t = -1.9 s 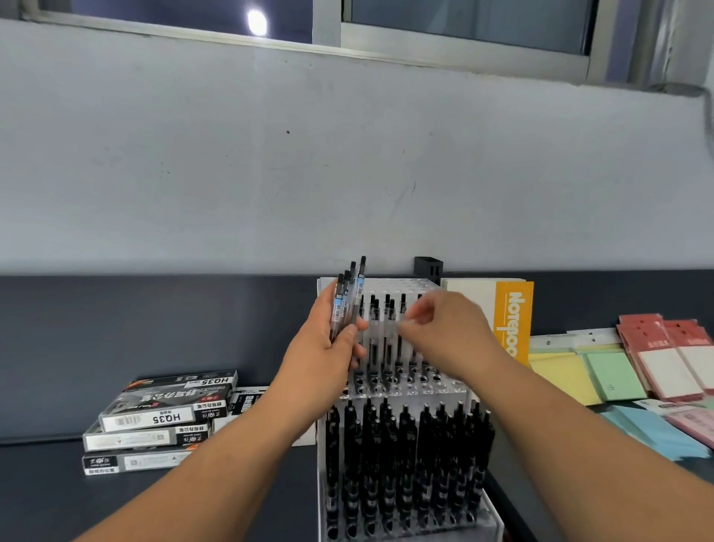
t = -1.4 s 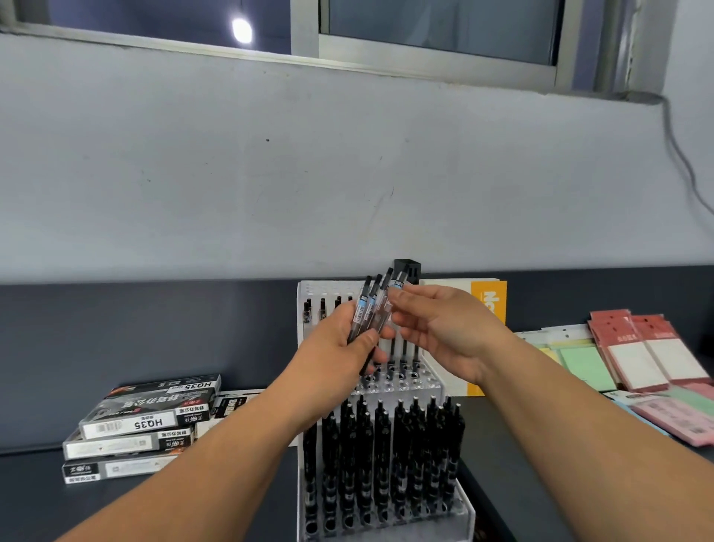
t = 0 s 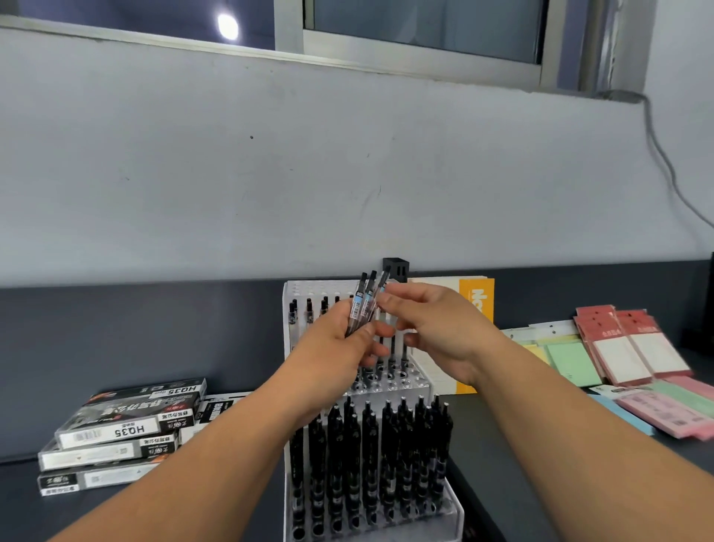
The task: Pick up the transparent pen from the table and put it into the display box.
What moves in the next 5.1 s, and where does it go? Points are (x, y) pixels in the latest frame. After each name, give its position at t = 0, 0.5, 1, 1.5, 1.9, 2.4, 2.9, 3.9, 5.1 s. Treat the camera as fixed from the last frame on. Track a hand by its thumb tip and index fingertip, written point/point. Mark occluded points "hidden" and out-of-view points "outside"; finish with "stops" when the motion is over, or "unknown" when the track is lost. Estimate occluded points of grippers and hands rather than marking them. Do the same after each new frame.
bunch of transparent pens: (360, 308) (356, 304) (344, 303) (340, 303) (338, 304) (378, 299) (411, 297) (403, 320) (401, 325)
transparent pen: (376, 300) (391, 304) (382, 330) (384, 333) (382, 333) hidden hidden hidden hidden
transparent pen: hidden hidden hidden (348, 299) (347, 299) (394, 296) (432, 312) (417, 330) (417, 331)
left hand: (370, 321)/(387, 307) (366, 311)/(375, 301) (355, 308)/(364, 293) (345, 302)/(347, 301) (342, 304)/(348, 303) (387, 300)/(394, 314) (426, 291)/(439, 301) (413, 324)/(407, 284) (403, 310)/(403, 288)
right hand: (373, 297)/(371, 295) (389, 289)/(390, 293) (370, 319)/(388, 318) (382, 324)/(394, 346) (380, 325)/(393, 346) (406, 280)/(396, 284) (434, 281)/(434, 276) (408, 312)/(415, 310) (407, 314)/(420, 320)

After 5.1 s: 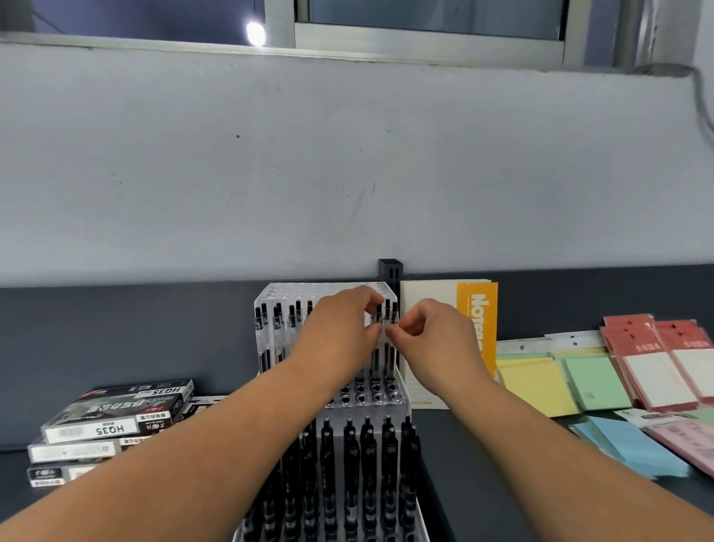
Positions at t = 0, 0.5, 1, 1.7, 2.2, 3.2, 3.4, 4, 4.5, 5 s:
left hand: (379, 317)/(382, 292) (320, 307)/(328, 279) (315, 305)/(322, 296) (345, 296)/(346, 306) (279, 291)/(282, 288) (230, 319)/(220, 294) (119, 391)/(91, 348) outside unknown
right hand: (386, 321)/(398, 329) (378, 322)/(395, 312) (357, 302)/(358, 305) (352, 303)/(361, 313) (340, 297)/(339, 294) (244, 306)/(254, 287) (116, 395)/(133, 341) outside unknown

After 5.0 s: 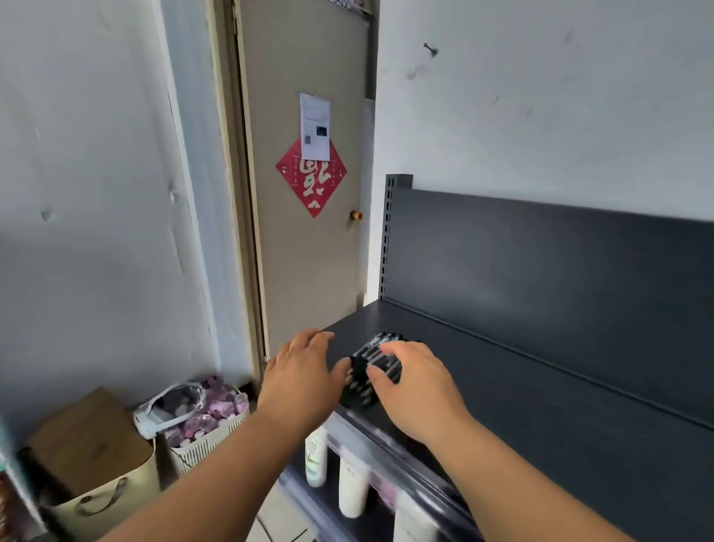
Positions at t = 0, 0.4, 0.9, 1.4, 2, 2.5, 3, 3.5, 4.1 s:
bunch of transparent pens: (366, 358) (366, 358) (372, 349) (368, 342) (374, 334) (414, 357) hidden hidden hidden
transparent pen: hidden hidden (393, 364) (389, 362) (406, 354) (455, 390) hidden hidden hidden
left hand: (348, 353)/(332, 324) (374, 345)/(363, 341) (376, 357)/(354, 355) (374, 347)/(348, 344) (375, 336)/(369, 347) (412, 361)/(427, 359) unknown
right hand: (370, 362)/(378, 342) (386, 345)/(408, 336) (369, 351)/(412, 355) (375, 352)/(398, 356) (404, 356)/(399, 346) (442, 381)/(442, 373) unknown

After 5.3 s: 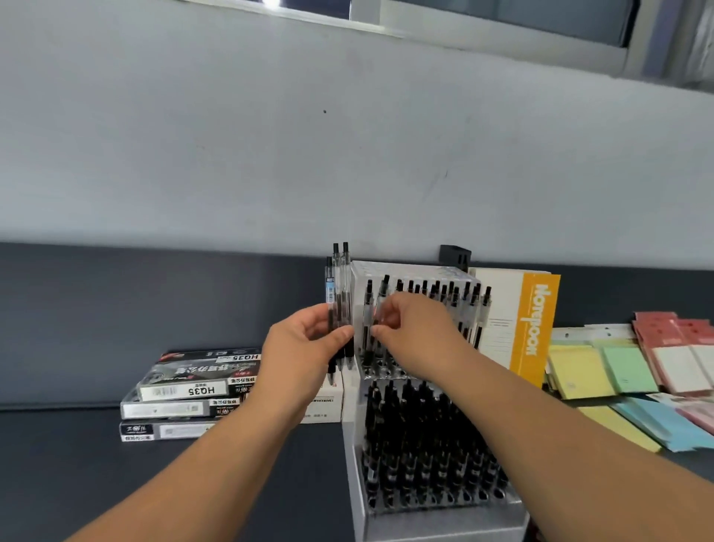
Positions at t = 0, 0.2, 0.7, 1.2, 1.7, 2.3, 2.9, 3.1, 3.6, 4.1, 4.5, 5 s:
bunch of transparent pens: (338, 307) (336, 315) (338, 309) (358, 303) (349, 311) (352, 318) (355, 321) (353, 315) (410, 287) (417, 302) (408, 325) (409, 326)
transparent pen: (347, 302) (345, 309) (347, 306) (386, 299) (383, 322) (386, 326) (383, 326) (384, 328) hidden hidden hidden hidden
transparent pen: hidden hidden hidden (365, 294) (355, 302) (356, 312) (359, 314) (359, 307) (426, 292) (447, 300) (424, 320) (420, 326)
left hand: (353, 329)/(349, 305) (352, 336)/(350, 313) (350, 331)/(346, 308) (368, 325)/(374, 307) (359, 331)/(360, 310) (359, 340)/(364, 319) (361, 344)/(361, 322) (361, 337)/(364, 314) (421, 291)/(432, 299) (427, 300)/(419, 291) (410, 326)/(407, 315) (422, 321)/(415, 319)
right hand: (370, 324)/(372, 315) (368, 333)/(375, 325) (361, 330)/(379, 322) (384, 286)/(378, 283) (377, 324)/(377, 316) (380, 325)/(386, 311) (380, 309)/(384, 321) (373, 312)/(388, 307) (424, 262)/(423, 265) (449, 273)/(445, 250) (425, 301)/(418, 274) (416, 309)/(413, 299)

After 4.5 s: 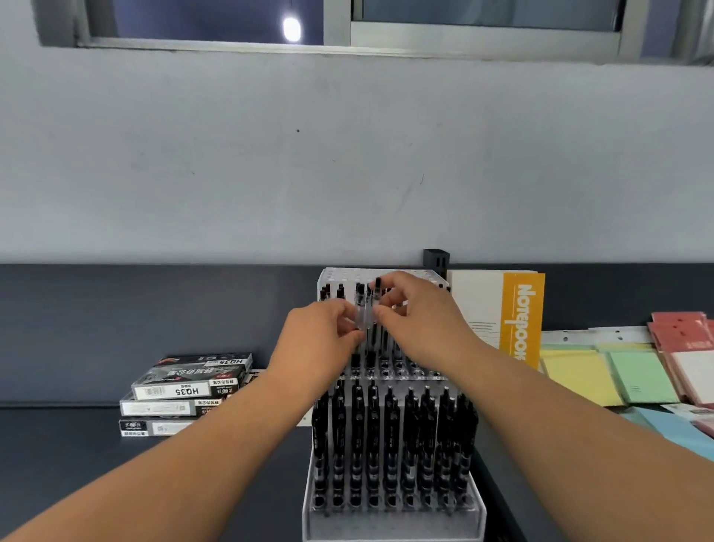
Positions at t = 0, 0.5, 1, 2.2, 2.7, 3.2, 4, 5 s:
left hand: (362, 327)/(360, 316) (370, 322)/(367, 320) (370, 308)/(363, 306) (362, 313)/(350, 326) (216, 347)/(195, 325) outside outside outside
right hand: (374, 302)/(371, 276) (366, 310)/(370, 301) (373, 308)/(367, 286) (372, 319)/(368, 275) (223, 343)/(231, 296) outside outside outside

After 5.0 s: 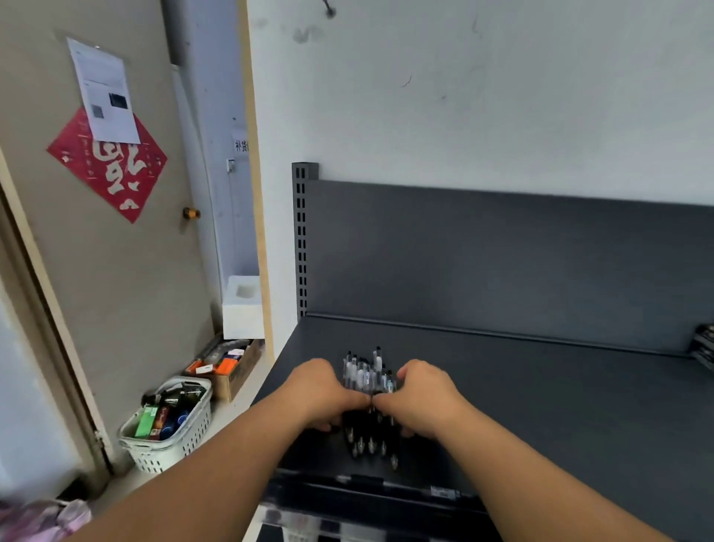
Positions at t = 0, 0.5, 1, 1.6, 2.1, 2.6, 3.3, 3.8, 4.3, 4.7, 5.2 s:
bunch of transparent pens: (357, 397) (344, 378) (372, 362) outside outside outside outside outside outside outside outside
transparent pen: (389, 408) (400, 405) (439, 390) outside hidden outside outside outside outside hidden hidden
left hand: (368, 399)/(344, 407) (356, 388)/(339, 401) (389, 351)/(391, 369) outside unknown
right hand: (373, 398)/(395, 382) (392, 399)/(407, 409) (421, 368)/(423, 392) outside unknown

